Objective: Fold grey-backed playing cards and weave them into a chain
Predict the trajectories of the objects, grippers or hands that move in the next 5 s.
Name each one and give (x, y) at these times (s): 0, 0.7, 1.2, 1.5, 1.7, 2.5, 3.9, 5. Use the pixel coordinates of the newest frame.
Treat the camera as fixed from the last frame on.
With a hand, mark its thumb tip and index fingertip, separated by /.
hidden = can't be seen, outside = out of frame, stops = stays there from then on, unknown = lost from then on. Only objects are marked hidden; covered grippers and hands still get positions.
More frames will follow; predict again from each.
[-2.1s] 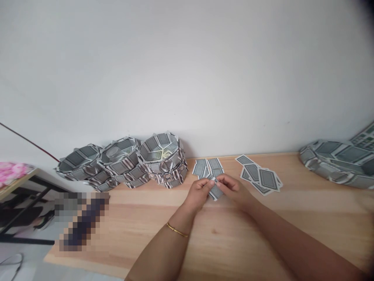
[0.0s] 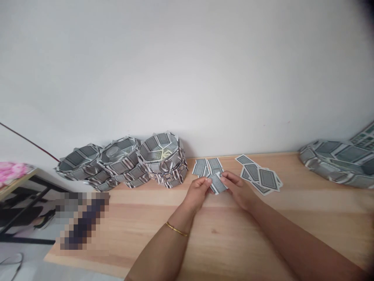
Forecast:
right hand: (221, 178)/(219, 182) (219, 180)/(218, 182) (217, 181)/(218, 185) (220, 178)/(219, 182) (219, 178)/(219, 182) (218, 180)/(219, 184) (218, 180)/(222, 185) (217, 186)/(222, 194)

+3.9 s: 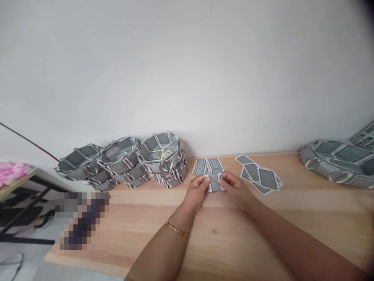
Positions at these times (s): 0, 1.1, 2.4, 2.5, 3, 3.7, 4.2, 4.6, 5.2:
folded grey-backed playing cards: (214, 183) (214, 185) (217, 188) (217, 188) (217, 188) (218, 193) (219, 190) stops
left hand: (210, 178)/(214, 182) (210, 180)/(209, 181) (213, 182)/(211, 186) (212, 181)/(211, 186) (214, 182)/(213, 186) (216, 184)/(215, 191) (216, 183)/(217, 182) (214, 181)/(213, 189) (215, 182)/(213, 189)
right hand: (218, 180)/(222, 185) (217, 186)/(222, 194) (219, 179)/(224, 188) (219, 179)/(225, 187) (219, 180)/(224, 188) (218, 182)/(227, 191) (220, 179)/(228, 189) (221, 178)/(226, 188) (222, 177)/(225, 186)

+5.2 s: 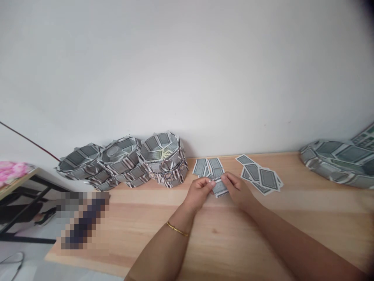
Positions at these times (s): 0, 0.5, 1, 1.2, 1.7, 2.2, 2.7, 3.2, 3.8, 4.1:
left hand: (215, 182)/(213, 189) (219, 187)/(214, 193) (214, 181)/(214, 186) (213, 181)/(212, 188) (215, 183)/(214, 189) (220, 187)/(214, 193) (216, 183)/(216, 183) (214, 181)/(212, 188) (220, 189)/(218, 196) (215, 183)/(216, 188)
right hand: (222, 177)/(225, 186) (219, 182)/(224, 191) (223, 176)/(227, 186) (224, 176)/(228, 186) (223, 176)/(227, 186) (218, 183)/(226, 192) (222, 178)/(227, 188) (223, 177)/(229, 187) (218, 185)/(227, 193) (221, 180)/(224, 189)

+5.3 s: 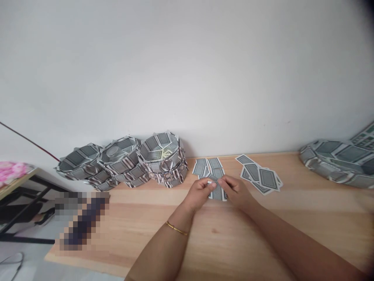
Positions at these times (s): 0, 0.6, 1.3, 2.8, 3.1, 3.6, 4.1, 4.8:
folded grey-backed playing cards: (217, 191) (215, 188) (212, 185) (213, 183) (212, 184) (212, 183) (214, 182) (214, 181)
left hand: (217, 184)/(215, 189) (212, 180)/(213, 186) (210, 179)/(211, 184) (209, 178)/(213, 180) (209, 177)/(211, 180) (209, 178)/(208, 179) (211, 180)/(209, 179) (212, 180)/(211, 176)
right hand: (219, 181)/(225, 190) (217, 185)/(225, 193) (215, 188)/(220, 192) (216, 185)/(226, 191) (216, 186)/(226, 192) (217, 184)/(225, 191) (219, 181)/(222, 188) (219, 181)/(222, 188)

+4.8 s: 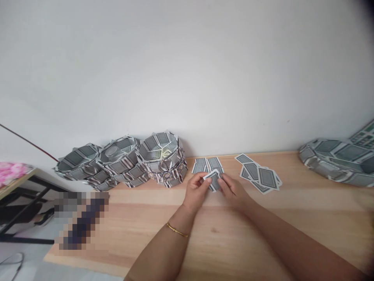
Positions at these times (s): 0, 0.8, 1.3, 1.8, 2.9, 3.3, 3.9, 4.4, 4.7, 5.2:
left hand: (211, 180)/(210, 176) (212, 180)/(211, 175) (212, 179)/(209, 178) (212, 180)/(210, 177) (210, 182)/(210, 180) (211, 183)/(209, 180) (210, 185)/(209, 182) (210, 185)/(210, 183) (211, 186)/(211, 184) (211, 188)/(211, 186)
right hand: (218, 180)/(222, 188) (218, 181)/(220, 187) (217, 181)/(215, 177) (218, 180)/(219, 186) (221, 179)/(222, 189) (221, 179)/(223, 188) (221, 180)/(225, 188) (219, 185)/(221, 188) (220, 183)/(223, 188) (218, 183)/(225, 189)

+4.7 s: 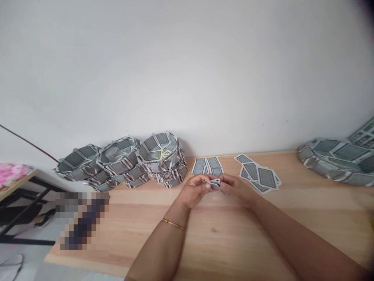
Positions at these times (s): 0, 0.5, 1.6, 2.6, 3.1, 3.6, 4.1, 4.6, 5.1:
folded grey-backed playing cards: (214, 183) (215, 185) (212, 190) (220, 186) (218, 186) (215, 186) (212, 184) (211, 188) (211, 191)
left hand: (210, 186)/(210, 184) (211, 188)/(211, 186) (217, 186)/(214, 175) (232, 214)/(228, 200) (227, 204)/(228, 199) (216, 185)/(211, 183) (207, 179)/(202, 175) (205, 175)/(206, 177) (218, 187)/(215, 182)
right hand: (219, 183)/(223, 188) (218, 183)/(224, 189) (216, 184)/(221, 191) (227, 169)/(229, 179) (224, 171)/(227, 180) (222, 173)/(225, 182) (220, 176)/(222, 183) (219, 177)/(222, 185) (218, 180)/(222, 186)

